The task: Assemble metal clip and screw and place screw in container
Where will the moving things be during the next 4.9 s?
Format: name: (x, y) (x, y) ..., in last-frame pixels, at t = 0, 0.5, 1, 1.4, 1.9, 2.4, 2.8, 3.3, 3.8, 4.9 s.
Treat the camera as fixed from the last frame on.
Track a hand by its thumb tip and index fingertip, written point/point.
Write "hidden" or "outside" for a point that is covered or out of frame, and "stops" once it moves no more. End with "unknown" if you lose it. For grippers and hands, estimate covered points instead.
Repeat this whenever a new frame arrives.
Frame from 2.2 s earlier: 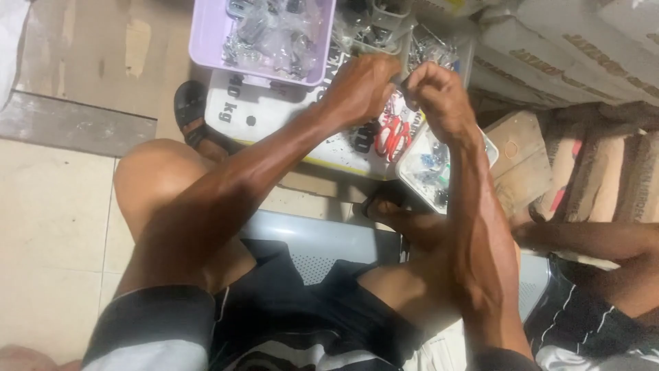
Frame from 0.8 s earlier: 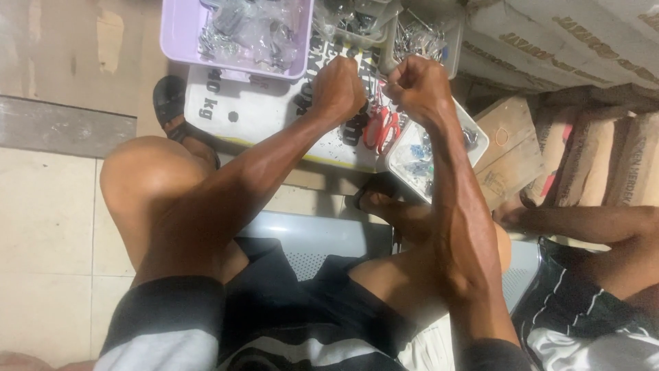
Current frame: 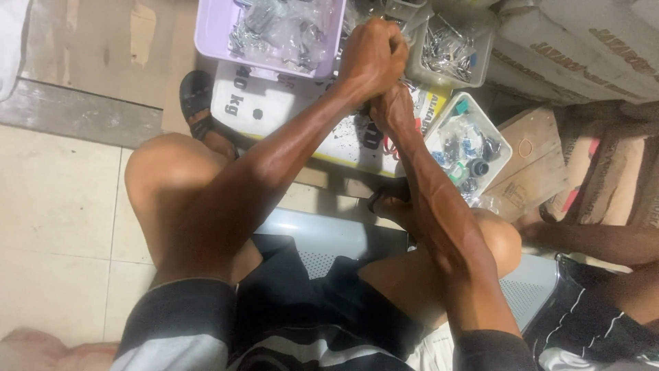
silver screw with metal cap: hidden (419, 70) (408, 60) (413, 60) (398, 87) hidden hidden hidden hidden hidden
silver screw with metal cap: hidden hidden hidden hidden hidden hidden hidden (415, 73) (400, 80) (381, 107)
left hand: (394, 53)/(402, 59) (391, 65)/(410, 67) (385, 60)/(392, 68) (409, 44)/(402, 46) (369, 89)/(373, 85) (372, 57)/(378, 58) (368, 55)/(375, 62) (394, 73)/(393, 84) (379, 71)/(391, 74) (381, 104)/(372, 108)
right hand: (379, 88)/(377, 96) (423, 71)/(430, 73) (422, 61)/(420, 57) (420, 57)/(420, 61) (407, 87)/(412, 88) (380, 89)/(377, 102) (372, 90)/(366, 95) (418, 68)/(417, 72) (410, 81)/(408, 83) (386, 114)/(384, 95)

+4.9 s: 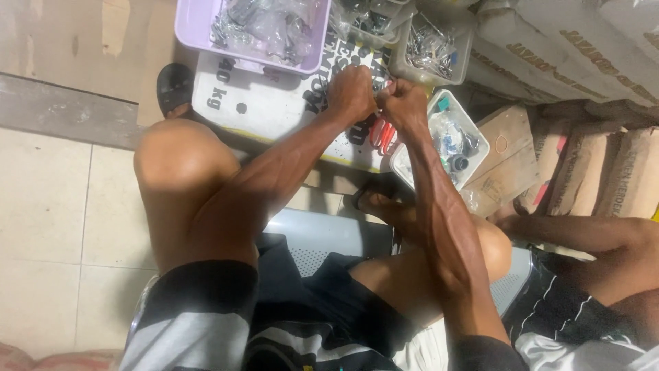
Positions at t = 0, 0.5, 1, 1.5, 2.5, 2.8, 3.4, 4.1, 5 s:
left hand: (376, 92)/(367, 96) (364, 79)/(367, 94) (420, 42)/(422, 54) (397, 62)/(400, 65) (404, 62)/(406, 66) (387, 55)/(389, 58) (397, 25)/(402, 32) (381, 64)/(408, 67) (399, 57)/(401, 66)
right hand: (383, 100)/(380, 81) (414, 75)/(414, 91) (374, 87)/(374, 93) (405, 70)/(406, 80) (420, 70)/(422, 66) (415, 83)/(411, 79) (388, 93)/(386, 95) (407, 79)/(407, 77) (420, 62)/(421, 66)

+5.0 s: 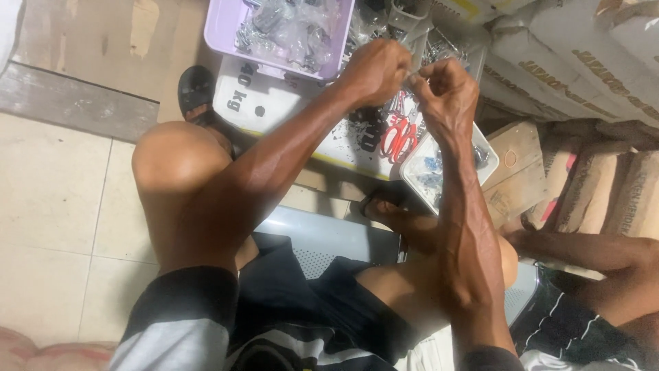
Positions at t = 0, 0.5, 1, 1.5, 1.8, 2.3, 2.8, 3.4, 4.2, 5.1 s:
silver screw with metal cap: (411, 77) (399, 95) hidden hidden hidden hidden hidden hidden hidden hidden
silver screw with metal cap: hidden hidden hidden hidden (399, 82) (420, 84) (413, 84) hidden hidden hidden
silver screw with metal cap: hidden hidden hidden hidden hidden hidden hidden (408, 110) (452, 88) (418, 93)
left hand: (402, 69)/(404, 77) (385, 72)/(395, 77) (389, 52)/(395, 64) (395, 57)/(401, 66) (374, 60)/(389, 72) (406, 81)/(411, 90) (399, 72)/(407, 81) (346, 106)/(354, 95) (439, 83)/(439, 95) (415, 83)/(412, 87)
right hand: (422, 74)/(423, 78) (412, 100)/(413, 97) (396, 103)/(391, 105) (358, 103)/(354, 114) (411, 91)/(403, 88) (434, 90)/(430, 87) (422, 83)/(422, 87) (406, 103)/(407, 99) (458, 92)/(459, 93) (429, 98)/(426, 97)

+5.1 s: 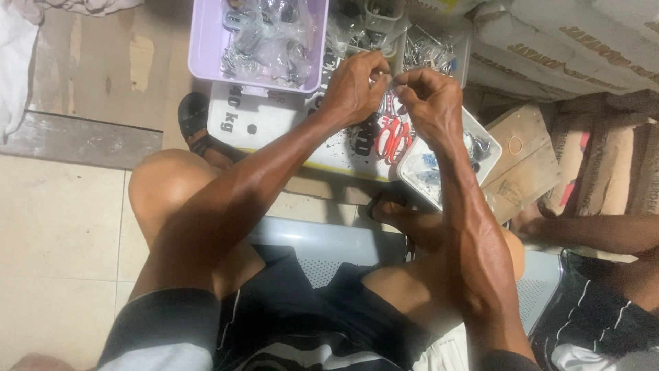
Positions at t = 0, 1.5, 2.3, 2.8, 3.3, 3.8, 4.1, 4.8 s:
silver screw with metal cap: hidden hidden (399, 80) (384, 82) (385, 75) hidden hidden hidden
left hand: (388, 74)/(386, 79) (365, 109)/(364, 116) (382, 76)/(382, 70) (376, 66)/(374, 64) (380, 68)/(384, 73) (362, 61)/(367, 67) (358, 55)/(362, 61) (355, 114)/(355, 117)
right hand: (401, 87)/(398, 87) (389, 115)/(390, 110) (412, 82)/(410, 78) (400, 83)/(395, 87) (389, 74)/(385, 71) (349, 107)/(350, 113) (379, 103)/(378, 104) (378, 118)/(378, 107)

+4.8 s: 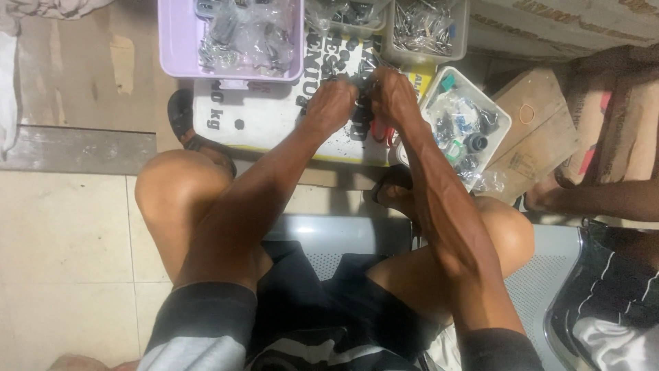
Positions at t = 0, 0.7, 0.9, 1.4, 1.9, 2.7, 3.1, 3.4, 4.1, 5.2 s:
silver screw with metal cap: hidden (407, 69) (401, 63) (395, 66) (390, 65) (381, 53) (362, 57) hidden hidden hidden
left hand: (347, 101)/(348, 103) (347, 88)/(342, 83) (341, 99)/(346, 92) (333, 103)/(342, 89) (362, 69)/(367, 67) (361, 48)/(364, 47) (350, 55)/(360, 55) (341, 92)/(338, 99) (345, 106)/(350, 104) (359, 67)/(365, 89)
right hand: (373, 101)/(372, 90) (419, 74)/(419, 83) (407, 65)/(403, 67) (403, 68)/(400, 69) (400, 68)/(398, 66) (390, 56)/(389, 57) (372, 57)/(368, 62) (356, 75)/(354, 80) (382, 104)/(381, 99) (374, 69)/(369, 80)

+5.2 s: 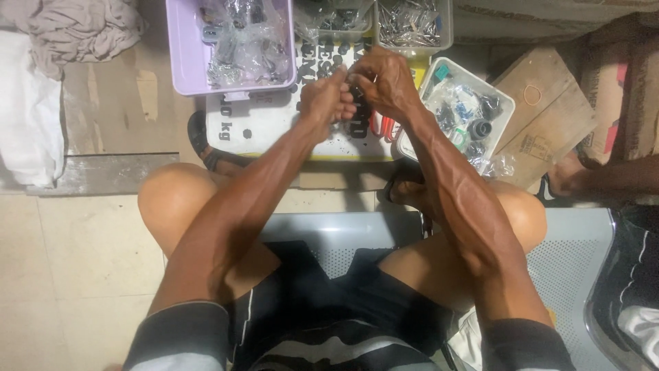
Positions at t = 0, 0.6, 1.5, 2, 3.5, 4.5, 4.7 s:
left hand: (343, 69)/(353, 89) (341, 57)/(339, 59) (349, 66)/(353, 70) (324, 111)/(334, 113) (329, 98)/(332, 90) (340, 116)/(338, 115) (333, 117)/(331, 128)
right hand: (358, 69)/(354, 79) (366, 68)/(361, 58) (353, 71)/(357, 72) (348, 82)/(346, 93) (351, 104)/(344, 104) (362, 83)/(358, 92) (394, 73)/(384, 68)

